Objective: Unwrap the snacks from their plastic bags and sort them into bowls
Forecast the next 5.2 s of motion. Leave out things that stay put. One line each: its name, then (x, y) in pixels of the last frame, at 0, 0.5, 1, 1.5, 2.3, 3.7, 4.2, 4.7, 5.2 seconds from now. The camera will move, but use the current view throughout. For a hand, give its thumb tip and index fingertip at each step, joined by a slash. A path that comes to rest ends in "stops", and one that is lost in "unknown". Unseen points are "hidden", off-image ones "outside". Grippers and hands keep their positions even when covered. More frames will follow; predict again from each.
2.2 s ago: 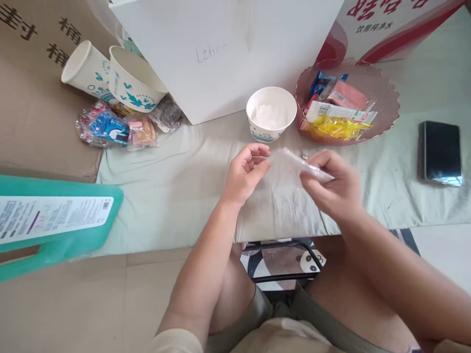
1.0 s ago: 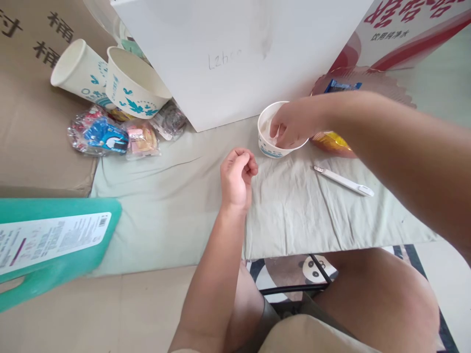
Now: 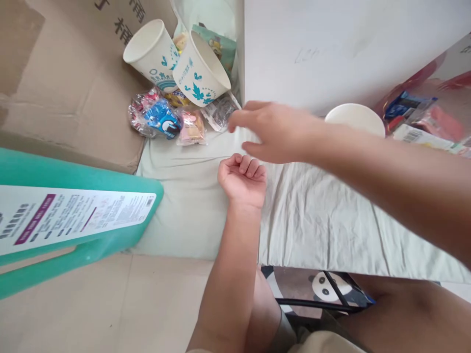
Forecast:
black and orange snack packets: (220, 111) (213, 107) (204, 104) (212, 112) (226, 126) (352, 191) (389, 205) (384, 191) (359, 198)
clear plastic wrap: (220, 111) hidden hidden hidden (226, 126) (352, 191) (388, 202) (385, 190) (359, 200)
wrapped pink cookie packet: (191, 127) (191, 127) (191, 128) (193, 137) (206, 154) (319, 200) (314, 183) stops
paper bowl with teal leaf print: (200, 71) (199, 60) (197, 67) (197, 81) (201, 107) stops
left hand: (239, 157)/(235, 166) (216, 161)/(214, 172) (221, 156)/(221, 170) (211, 152)/(217, 169) (212, 165)/(239, 185) (326, 189)/(319, 177) (330, 191)/(327, 191) (394, 199)/(370, 191) (368, 192)/(355, 187)
right hand: (251, 144)/(230, 133) (197, 141)/(192, 110) (203, 142)/(198, 124) (205, 132)/(201, 130) (202, 159)/(195, 148) (340, 201)/(361, 160) (384, 216)/(405, 196) (373, 243)/(376, 235) (382, 233)/(387, 213)

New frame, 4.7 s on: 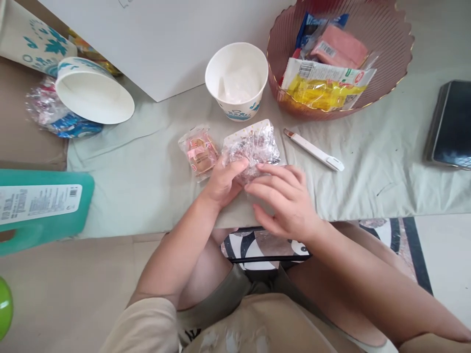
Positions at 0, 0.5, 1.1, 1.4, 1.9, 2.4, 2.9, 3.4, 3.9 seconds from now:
white utility knife: (313, 150) (313, 150) (313, 150) (313, 150) (313, 151) (275, 169) (272, 175) (296, 164) (324, 153)
black and orange snack packets: (252, 149) (250, 160) (260, 161) (260, 158) (243, 143) (255, 144) (241, 142) (214, 146) (259, 169)
clear plastic wrap: (252, 147) (251, 163) (260, 163) (260, 158) (243, 141) (255, 142) (241, 140) (214, 143) (257, 165)
left hand: (251, 155)/(253, 151) (247, 152)/(252, 150) (262, 169)/(259, 150) (269, 184)/(254, 144) (256, 161)/(242, 137) (262, 161)/(248, 144) (247, 155)/(235, 139) (216, 150)/(200, 132) (260, 172)/(229, 138)
right hand: (257, 201)/(241, 193) (270, 191)/(263, 171) (264, 174)/(274, 179) (267, 167)/(285, 161) (310, 157)/(310, 155) (268, 171)/(269, 183) (265, 181)/(272, 197) (296, 167)/(291, 167) (304, 162)/(294, 149)

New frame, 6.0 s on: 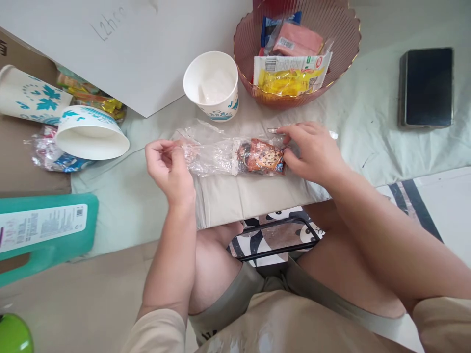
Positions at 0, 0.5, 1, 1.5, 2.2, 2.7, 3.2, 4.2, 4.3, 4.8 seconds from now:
black and orange snack packets: (260, 157) (262, 160) (262, 160) (262, 160) (262, 160) (258, 162) (257, 161) (314, 31) (305, 35) (305, 35)
clear plastic wrap: (224, 155) (227, 158) (244, 178) (246, 191) (242, 187) (222, 180) (246, 183) stops
left hand: (177, 151)/(174, 145) (200, 161)/(199, 161) (208, 209)/(211, 198) (214, 224)/(198, 233) (245, 193)/(243, 166) (181, 148)/(173, 130) (226, 155)/(231, 142) (232, 165)/(235, 143) stops
right hand: (288, 149)/(274, 133) (294, 155)/(289, 160) (284, 212)/(279, 214) (293, 222)/(279, 222) (262, 189)/(238, 170) (262, 174)/(251, 158) (261, 178)/(250, 145) (305, 63)/outside (300, 61)/outside (348, 40)/(324, 45)

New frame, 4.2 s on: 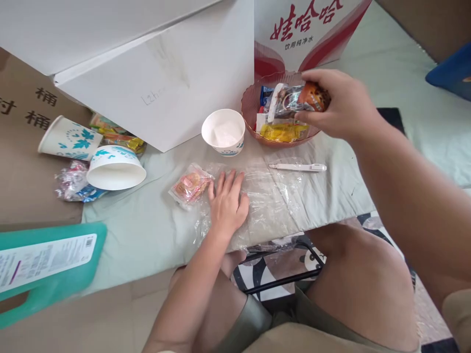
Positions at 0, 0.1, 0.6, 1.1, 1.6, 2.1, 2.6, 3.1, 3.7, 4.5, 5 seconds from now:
clear plastic wrap: (258, 204) (258, 204) (258, 204) (262, 217) (270, 226) (281, 216) (269, 215) (272, 212) (268, 211) (265, 209) (265, 202)
left hand: (240, 194)/(242, 174) (240, 194)/(242, 174) (242, 194)/(243, 173) (238, 191)/(237, 168) (216, 197)/(216, 189) (240, 229)/(240, 236) (220, 209)/(223, 218) (228, 206)/(222, 215) (220, 198)/(219, 209) (237, 237)/(242, 214) (239, 208)/(244, 205)
right hand: (296, 119)/(296, 76) (293, 117)/(292, 69) (325, 113)/(309, 114) (288, 243)/(286, 246) (315, 224)/(324, 232) (321, 197)/(320, 208) (310, 193)/(309, 201) (319, 189)/(316, 196) (316, 198)/(312, 201) (314, 193)/(308, 194) (316, 192)/(310, 193)

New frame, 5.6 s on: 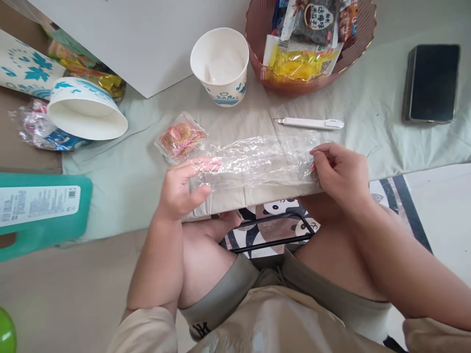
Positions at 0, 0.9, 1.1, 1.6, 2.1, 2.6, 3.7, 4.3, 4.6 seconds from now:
clear plastic wrap: (258, 162) (263, 163) (263, 163) (263, 163) (256, 165) (276, 194) (247, 170) (239, 154) (244, 147)
left hand: (209, 185)/(219, 172) (206, 160)/(194, 142) (244, 175)/(248, 164) (237, 157)/(240, 134) (275, 202)/(279, 183) (257, 185)/(276, 178) (252, 188)/(238, 139) (220, 156)/(214, 141) (243, 181)/(227, 142)
right hand: (313, 155)/(309, 157) (334, 149)/(344, 132) (299, 168)/(290, 166) (279, 191)/(277, 164) (288, 195)/(288, 200) (296, 182)/(294, 152) (261, 177)/(261, 184) (259, 154)/(260, 138) (269, 139)/(267, 130)

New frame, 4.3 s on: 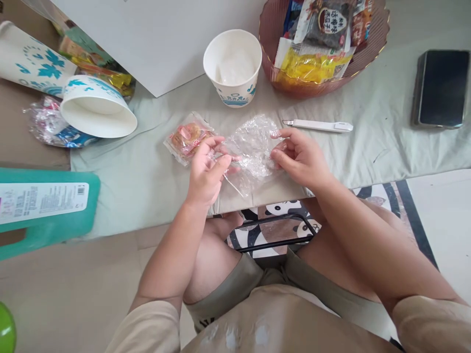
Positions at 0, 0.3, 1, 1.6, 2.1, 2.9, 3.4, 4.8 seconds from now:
clear plastic wrap: (252, 154) (257, 147) (259, 150) (259, 160) (261, 159) (256, 149) (259, 153) (258, 160)
left hand: (231, 156)/(224, 141) (252, 180)/(236, 142) (237, 163)/(228, 140) (253, 170)/(255, 144) (254, 176)/(254, 146) (232, 166)/(232, 168) (234, 165)/(233, 161) (260, 165)/(253, 165)
right hand: (269, 154)/(270, 139) (279, 140)/(278, 131) (282, 143)/(283, 126) (269, 157)/(255, 139) (272, 153)/(268, 131) (268, 172)/(273, 163) (281, 148)/(278, 133) (260, 161)/(260, 160)

